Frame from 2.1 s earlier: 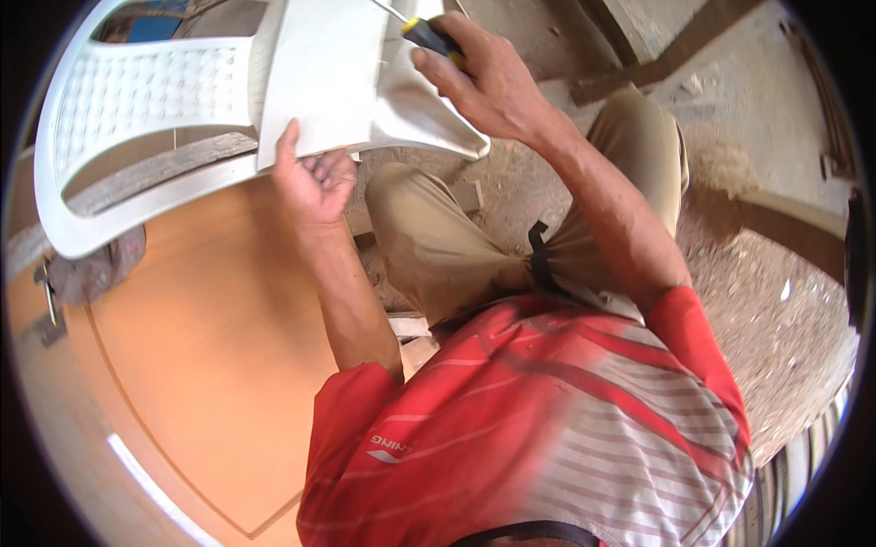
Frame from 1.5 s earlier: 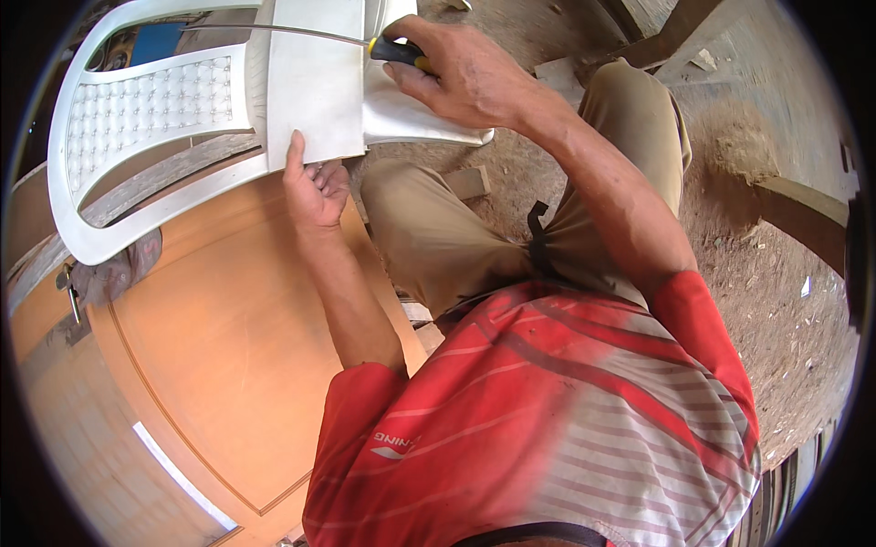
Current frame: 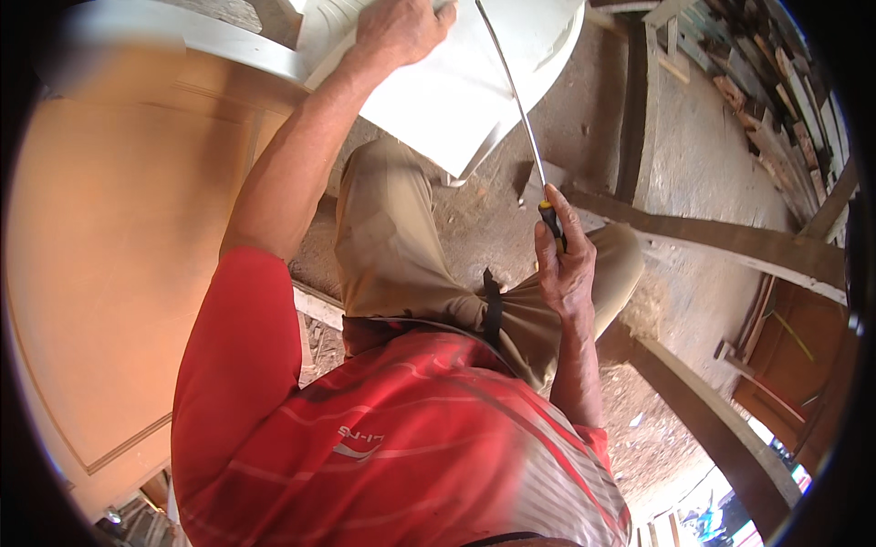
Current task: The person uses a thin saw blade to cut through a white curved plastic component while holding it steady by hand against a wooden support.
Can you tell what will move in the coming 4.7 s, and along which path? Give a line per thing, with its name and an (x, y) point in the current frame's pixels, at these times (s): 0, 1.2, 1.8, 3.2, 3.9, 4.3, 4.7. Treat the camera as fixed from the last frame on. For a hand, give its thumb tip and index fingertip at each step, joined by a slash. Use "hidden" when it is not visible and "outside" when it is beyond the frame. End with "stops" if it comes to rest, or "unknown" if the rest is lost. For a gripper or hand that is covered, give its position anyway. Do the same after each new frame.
long screwdriver with black and yellow handle: (539, 175) (544, 224) (545, 225) hidden hidden hidden hidden
short white rectangular board: (465, 75) (462, 44) (466, 33) (491, 26) stops
left hand: (455, 9)/outside (444, 6)/outside (443, 7)/outside (446, 0)/outside (448, 8)/outside (459, 14)/(445, 5) outside
right hand: (543, 229)/(552, 192) (554, 275)/(569, 237) (549, 276)/(565, 245) unknown

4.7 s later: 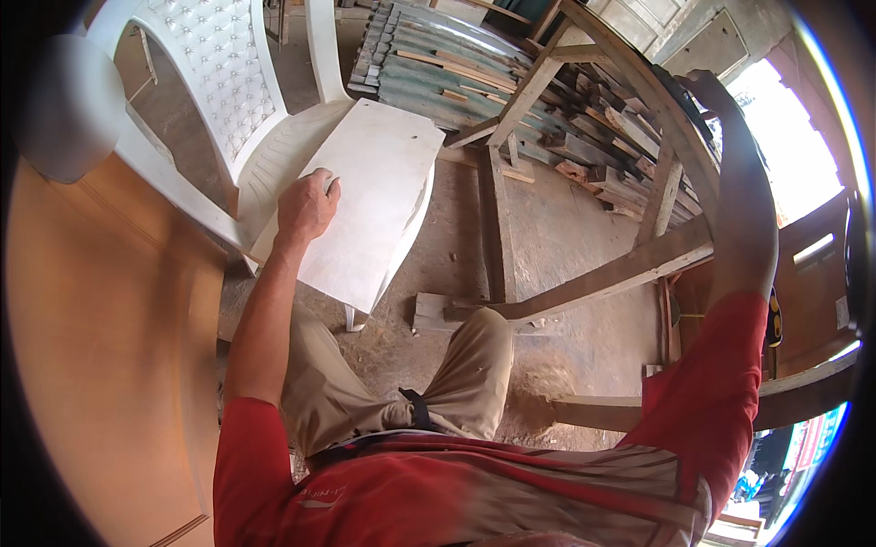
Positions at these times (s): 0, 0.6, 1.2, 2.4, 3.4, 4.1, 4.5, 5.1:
long white plywood strip: hidden hidden hidden (474, 174) (392, 241) (463, 206) (457, 203) (454, 189)
left hand: (338, 181)/(329, 178) (364, 187)/(356, 182) (367, 184)/(358, 180) (365, 192)/(415, 182) (262, 380)/(267, 327) (339, 237)/(357, 206) (333, 195)/(300, 173) (321, 180)/(295, 167)
right hand: (680, 75)/(685, 80) (717, 87)/(711, 84) (728, 80)/(730, 68) (545, 241)/(528, 245) (459, 262)/(486, 193) (586, 243)/(566, 209) (510, 237)/(499, 201) (497, 234)/(488, 202)

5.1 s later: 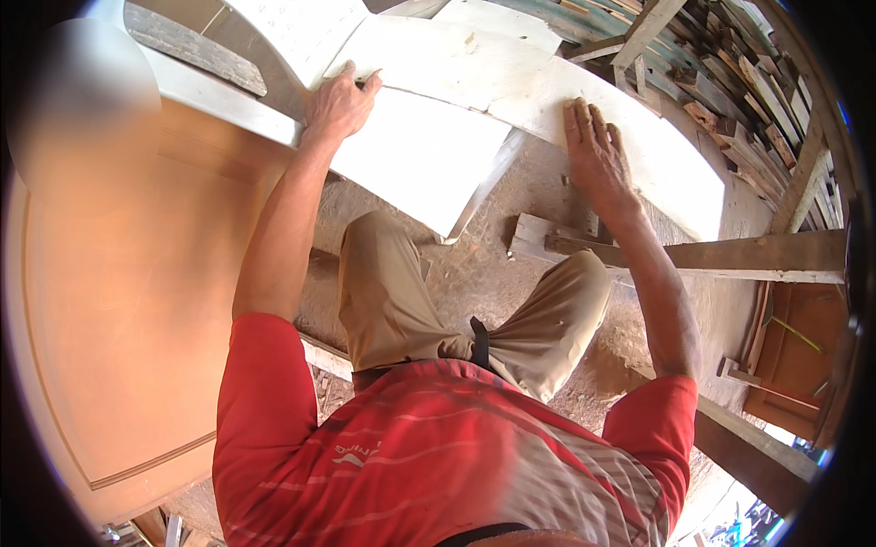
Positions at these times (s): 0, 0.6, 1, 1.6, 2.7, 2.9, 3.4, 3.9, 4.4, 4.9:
long white plywood strip: (534, 88) (609, 53) (597, 75) (587, 130) (548, 150) (541, 144) (569, 171) (601, 127) (601, 109) (518, 66)
short white rectangular board: (424, 148) (424, 148) (424, 148) (424, 148) (424, 148) (424, 148) (424, 148) (424, 148) (424, 148) (396, 79)
white plastic armchair: (322, 48) (322, 48) (322, 48) (322, 48) (322, 48) (322, 48) (322, 48) (322, 48) (339, 65) (313, 53)
left hand: (376, 76)/(346, 65) (368, 73)/(345, 84) (364, 72)/(346, 84) (340, 65)/(333, 69) (374, 73)/(355, 65) (378, 76)/(357, 71) (365, 75)/(350, 72) (239, 121)/(238, 127) (270, 23)/(266, 32) (242, 54)/(241, 62)
right hand: (583, 145)/(574, 107) (647, 116)/(631, 74) (618, 144)/(615, 82) (608, 201)/(603, 152) (533, 207)/(525, 167) (515, 238)/(505, 211) (625, 267)/(607, 256) (645, 243)/(631, 227) (630, 193)/(619, 177) (575, 129)/(566, 122)

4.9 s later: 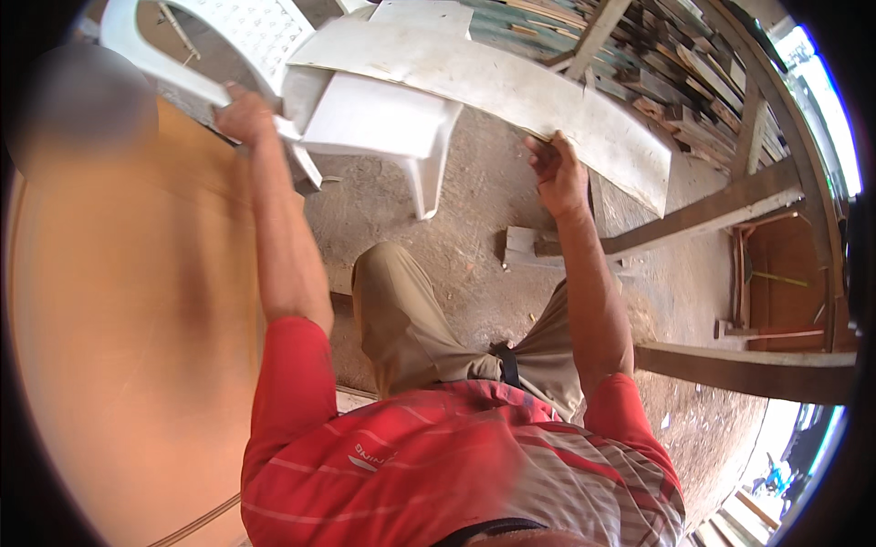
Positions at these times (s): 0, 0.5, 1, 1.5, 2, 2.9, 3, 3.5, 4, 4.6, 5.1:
long white plywood strip: (500, 85) (488, 56) (479, 46) (494, 56) (484, 54) (463, 55) (457, 51) (469, 31) (465, 42) (455, 43) (473, 50)
short white rectangular board: (387, 107) (392, 85) (398, 95) stops
white plastic armchair: (301, 85) (301, 89) (272, 73) stops
left hand: (228, 86)/(225, 96) (248, 69)/(239, 73) (346, 72)/(330, 72) (352, 53)/(311, 63) (345, 52)/(311, 59) (350, 50)/(320, 64) (353, 48)/(323, 62) stops
right hand: (558, 135)/(548, 131) (568, 86)/(560, 86) (552, 72)/(545, 73) (532, 73)/(511, 86) (528, 70)/(508, 75) (484, 78)/(484, 53) (483, 70)/(477, 43) (491, 47)/(463, 33) (487, 64)/(468, 46) (482, 67)/(465, 47) (479, 77)/(466, 48)

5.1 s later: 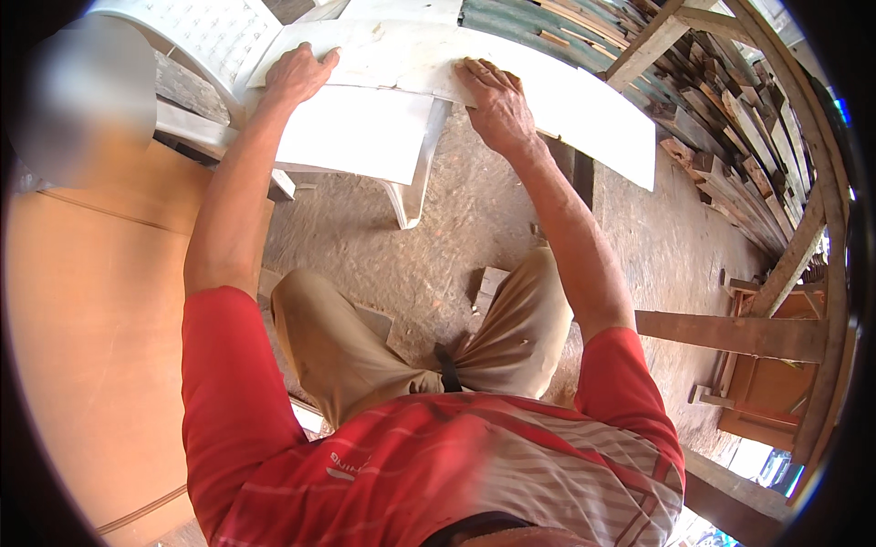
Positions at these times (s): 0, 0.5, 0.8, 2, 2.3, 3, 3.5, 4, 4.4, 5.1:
long white plywood strip: (472, 66) (494, 75) (494, 107) (459, 122) (451, 115) (450, 115) (453, 113) (455, 93) (451, 98) (447, 94)
hand saw with black handle: hidden hidden (812, 165) (682, 90) (475, 90) (436, 115) (430, 165) (418, 166) (421, 206) (412, 200)
left hand: (336, 54)/(305, 59) (407, 65)/(357, 65) (377, 84)/(330, 77) (390, 109)/(340, 111) (393, 114)/(324, 88) (392, 111)/(331, 97) (392, 104)/(339, 96) (395, 85)/(389, 45) (441, 60)/(412, 44) (439, 65)/(412, 53)
right hand: (472, 100)/(461, 64) (477, 107)/(474, 76) (443, 140)/(449, 114) unknown

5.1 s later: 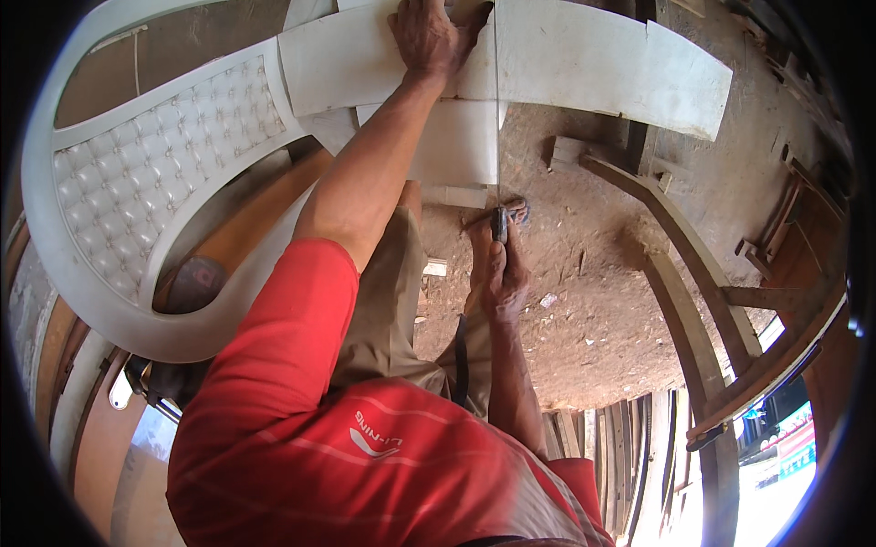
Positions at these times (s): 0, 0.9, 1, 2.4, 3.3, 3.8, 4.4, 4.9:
hand saw with black handle: (498, 167) (496, 165) (496, 168) (510, 166) (503, 157) (497, 156) (502, 121) (507, 137)
right hand: (498, 244)/(510, 219) (495, 237)/(507, 214) (495, 241)/(507, 218) (512, 245)/(523, 223) (503, 231)/(518, 208) (493, 234)/(507, 213) (497, 197)/(508, 175) (504, 206)/(519, 183)

